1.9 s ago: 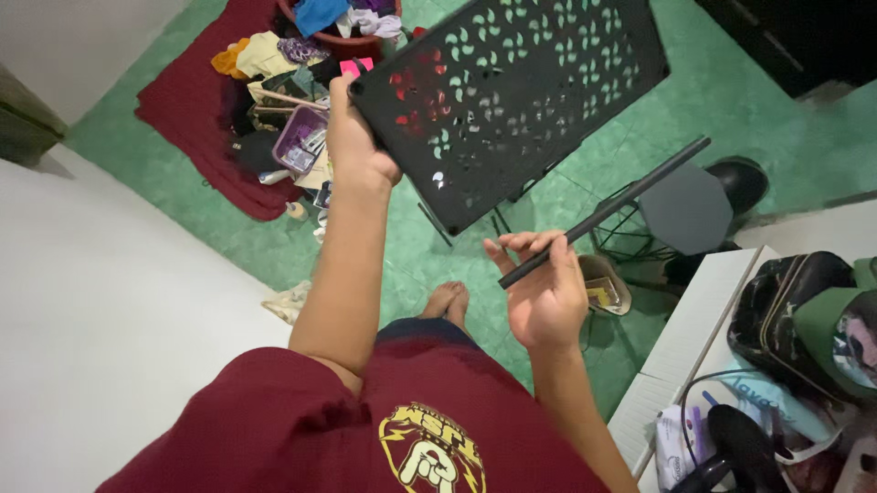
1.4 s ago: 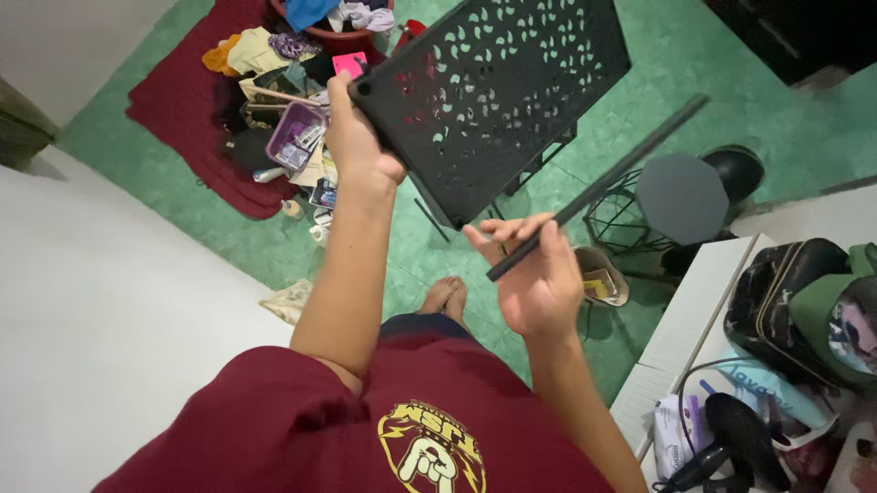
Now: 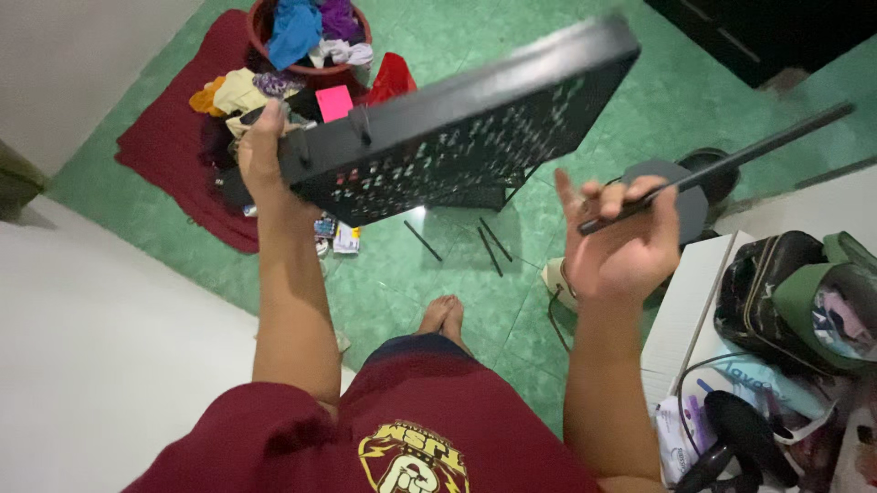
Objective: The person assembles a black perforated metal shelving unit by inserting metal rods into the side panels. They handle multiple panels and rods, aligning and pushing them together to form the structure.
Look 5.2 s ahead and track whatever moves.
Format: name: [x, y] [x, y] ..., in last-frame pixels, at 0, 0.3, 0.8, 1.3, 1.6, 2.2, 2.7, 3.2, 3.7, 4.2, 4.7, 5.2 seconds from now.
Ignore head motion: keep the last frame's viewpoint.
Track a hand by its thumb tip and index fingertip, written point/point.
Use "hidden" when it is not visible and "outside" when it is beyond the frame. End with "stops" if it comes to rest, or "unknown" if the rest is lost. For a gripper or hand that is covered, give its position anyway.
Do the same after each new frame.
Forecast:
black perforated shelf tray with hooks: [459, 137] [457, 162] [451, 169] [450, 171] [448, 149] [514, 147] [523, 178] [481, 252] [487, 209] [498, 202] [502, 210] [504, 226]
black metal rod: [715, 168] [775, 167] [770, 165] [723, 165] [716, 190] [683, 180] [682, 191] [538, 199] [668, 239] [656, 251] [645, 254] [635, 238]
left hand: [267, 107]/[278, 133] [281, 126]/[280, 163] [289, 151]/[302, 169] [273, 137]/[268, 175] [260, 111]/[284, 128] [345, 139]/[384, 140] [328, 142]/[342, 140] [484, 259]/[491, 184] [487, 236]/[472, 195] [501, 245]/[480, 209] [498, 250]/[486, 212] [504, 252]/[488, 214]
right hand: [675, 191]/[639, 198] [742, 178]/[701, 180] [731, 183]/[692, 186] [706, 184]/[678, 192] [645, 203]/[638, 202] [612, 191]/[610, 178] [589, 211]/[589, 201] [514, 258]/[518, 218] [612, 235]/[576, 238] [619, 234]/[588, 256] [619, 237]/[596, 258] [608, 231]/[588, 249]

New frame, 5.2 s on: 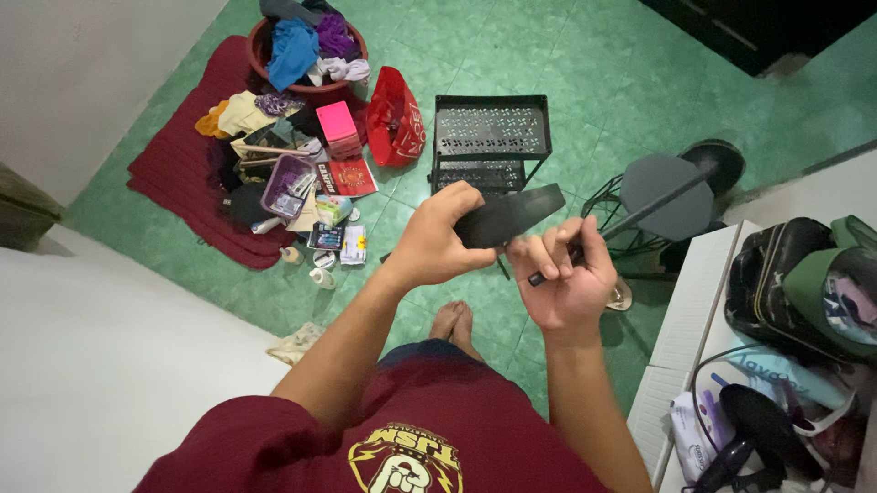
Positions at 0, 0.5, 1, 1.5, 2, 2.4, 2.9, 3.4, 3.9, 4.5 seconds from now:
black perforated shelf tray with hooks: [491, 222] [465, 187] [447, 149] [481, 138] [484, 120] [533, 135] [478, 183] [475, 193] [482, 190] [444, 205]
black metal rod: [623, 225] [650, 223] [680, 217] [675, 194] [588, 197] [628, 201] [610, 203] [605, 190] [618, 191] [592, 216]
left hand: [492, 248]/[473, 212] [433, 199]/[424, 162] [360, 193]/[350, 128] [308, 173]/[316, 113] [334, 174]/[337, 113] [356, 185]/[370, 133] [398, 186]/[411, 153] [397, 193]/[405, 159] [397, 202]/[402, 161] [385, 167]/[402, 170]
right hand: [597, 218]/[575, 240] [596, 224]/[570, 239] [606, 233]/[589, 217] [624, 211]/[607, 201] [529, 206]/[522, 187] [556, 211]/[556, 192] [540, 221]/[541, 203] [540, 219]/[531, 207] [543, 222]/[537, 202] [519, 262]/[530, 230]

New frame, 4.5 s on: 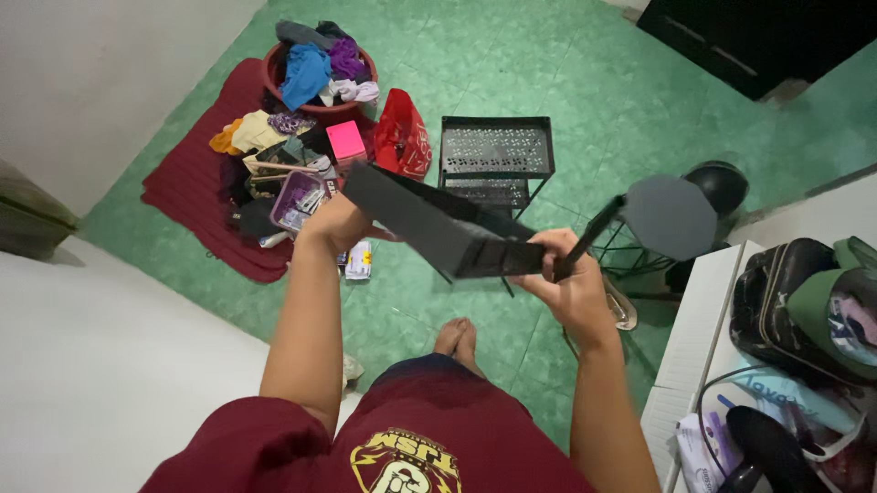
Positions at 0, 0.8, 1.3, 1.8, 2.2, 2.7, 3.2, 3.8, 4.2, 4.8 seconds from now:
black perforated shelf tray with hooks: [445, 226] [463, 214] [477, 171] [447, 141] [453, 152] [427, 167] [430, 140] [423, 140] [426, 151] [433, 160]
black metal rod: [589, 238] [530, 210] [533, 257] [557, 248] [596, 258] [533, 254] [474, 285] [471, 284] [473, 293] [479, 296]
left hand: [388, 189]/[404, 192] [418, 220]/[414, 176] [407, 214]/[411, 166] [392, 202]/[390, 154] [407, 195]/[417, 194] [427, 198]/[463, 216] [420, 176]/[469, 200] [411, 177]/[445, 187] [408, 188]/[438, 201] [407, 183]/[432, 204]
right hand: [519, 282]/[530, 251] [542, 267]/[539, 246] [536, 272]/[527, 271] [523, 288]/[514, 272] [567, 274]/[538, 255] [524, 296]/[521, 278] [508, 322]/[500, 298] [509, 324]/[504, 299] [509, 329]/[503, 305] [516, 328]/[509, 307]

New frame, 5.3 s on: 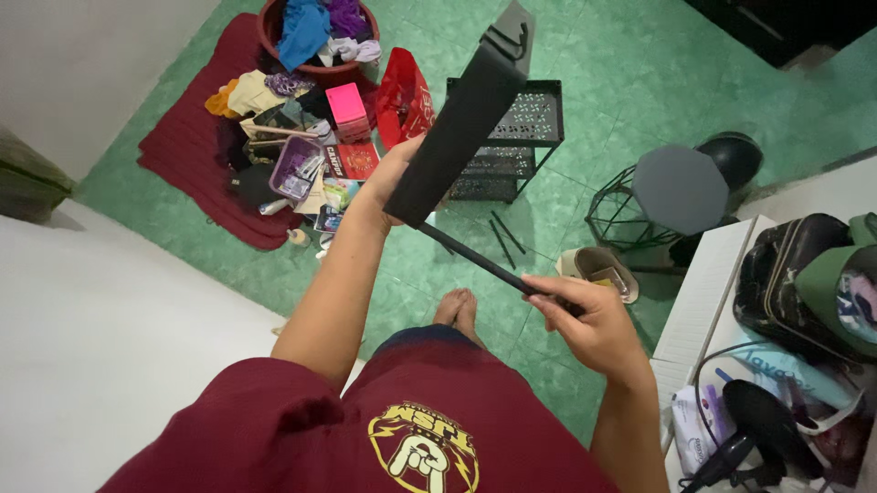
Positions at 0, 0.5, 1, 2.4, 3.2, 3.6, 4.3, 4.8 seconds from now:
black perforated shelf tray with hooks: [460, 118] [467, 120] [472, 121] [441, 216] [435, 173] [465, 154] [423, 164] [444, 159]
black metal rod: [496, 270] [476, 273] [480, 277] [498, 251] [492, 229] [504, 254] [498, 247] [497, 259]
left hand: [433, 137]/[452, 146] [436, 134]/[458, 144] [439, 132]/[460, 145] [469, 201]/[464, 175] [460, 182]/[461, 132] [466, 174]/[480, 114] [470, 177]/[480, 121] [472, 178]/[489, 122]
right hand: [534, 306]/[523, 278] [517, 315]/[508, 299] [509, 317]/[503, 306] [521, 299]/[508, 309] [514, 285]/[499, 276] [527, 298]/[500, 303] [506, 280]/[497, 311] [508, 286]/[507, 329]

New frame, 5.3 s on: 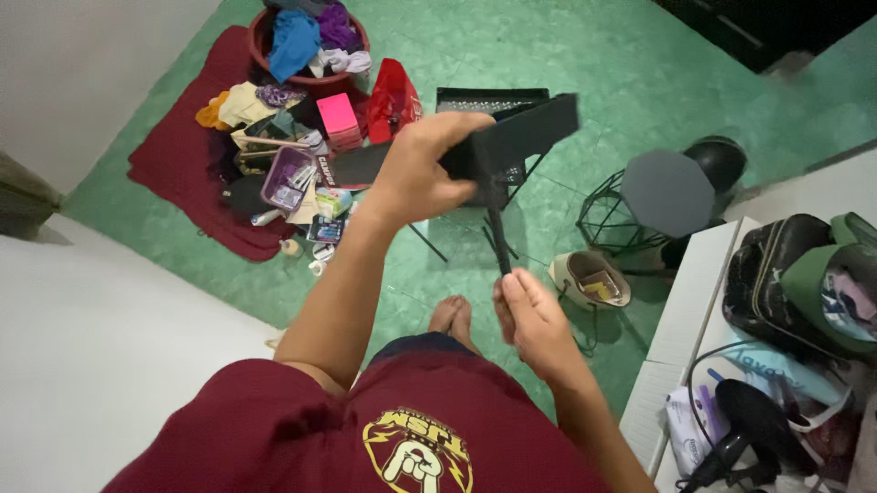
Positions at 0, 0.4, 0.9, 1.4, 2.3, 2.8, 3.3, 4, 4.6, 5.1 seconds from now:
black perforated shelf tray with hooks: [459, 153] [441, 164] [468, 163] [500, 151] [533, 115] [461, 217] [458, 211] [486, 171] [519, 155] [503, 156]
black metal rod: [500, 253] [518, 289] [523, 298] [527, 289] [530, 297] [528, 275] [549, 250] [529, 233] [512, 295] [507, 293]
left hand: [481, 180]/[492, 120] [508, 203]/[530, 154] [515, 194]/[537, 140] [511, 206]/[518, 151] [520, 257]/[534, 210] [465, 220]/[467, 202] [466, 211]/[470, 211] [485, 162]/[478, 165] [504, 153]/[501, 162] [498, 133]/[481, 159]
right hand: [512, 279]/[499, 303] [524, 260]/[513, 296] [540, 247]/[533, 297] [538, 266]/[525, 306] [538, 302]/[514, 316] [533, 281]/[542, 316] [556, 260]/[572, 286] [537, 249]/[537, 247] [518, 250]/[521, 300] [507, 238]/[511, 283]

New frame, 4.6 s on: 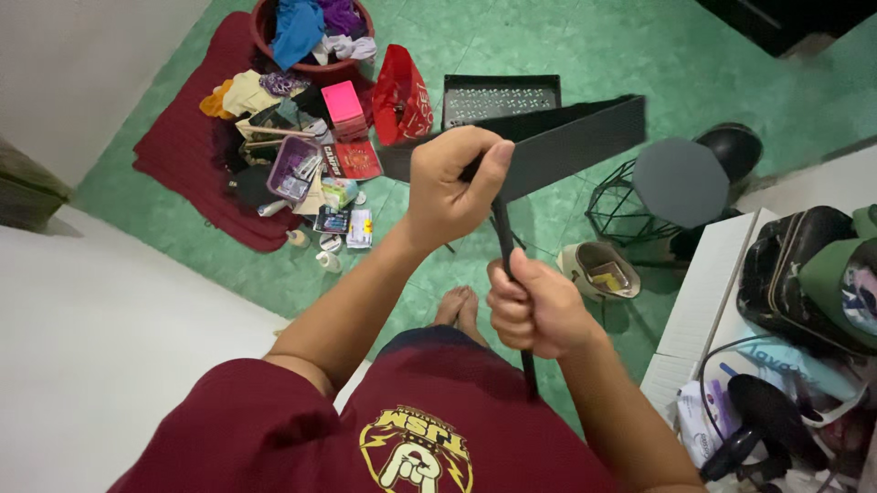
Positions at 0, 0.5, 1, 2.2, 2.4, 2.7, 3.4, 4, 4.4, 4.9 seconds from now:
black perforated shelf tray with hooks: [521, 148] [505, 150] [398, 159] [503, 166] [491, 169] [495, 197] [481, 193] [452, 185] [446, 196] [455, 194]
black metal rod: [515, 290] [510, 288] [500, 217] [607, 247] [589, 239] [544, 219] [537, 193] [558, 190] [553, 195] [568, 191]
left hand: [505, 145]/[503, 156] [499, 125]/[482, 152] [470, 111]/[454, 139] [374, 77]/[410, 90] [396, 87]/[419, 99] [487, 134]/[480, 163] [509, 159]/[487, 188] [552, 174]/[526, 168] [547, 176]/[533, 173] [541, 174]/[535, 170]
right hand: [521, 245]/[524, 295] [509, 232]/[514, 278] [488, 216]/[503, 228] [582, 224]/[586, 233] [554, 225]/[561, 224] [478, 248]/[526, 198] [476, 217]/[522, 179] [503, 200]/[531, 175] [505, 203]/[530, 175] [516, 206]/[541, 159]

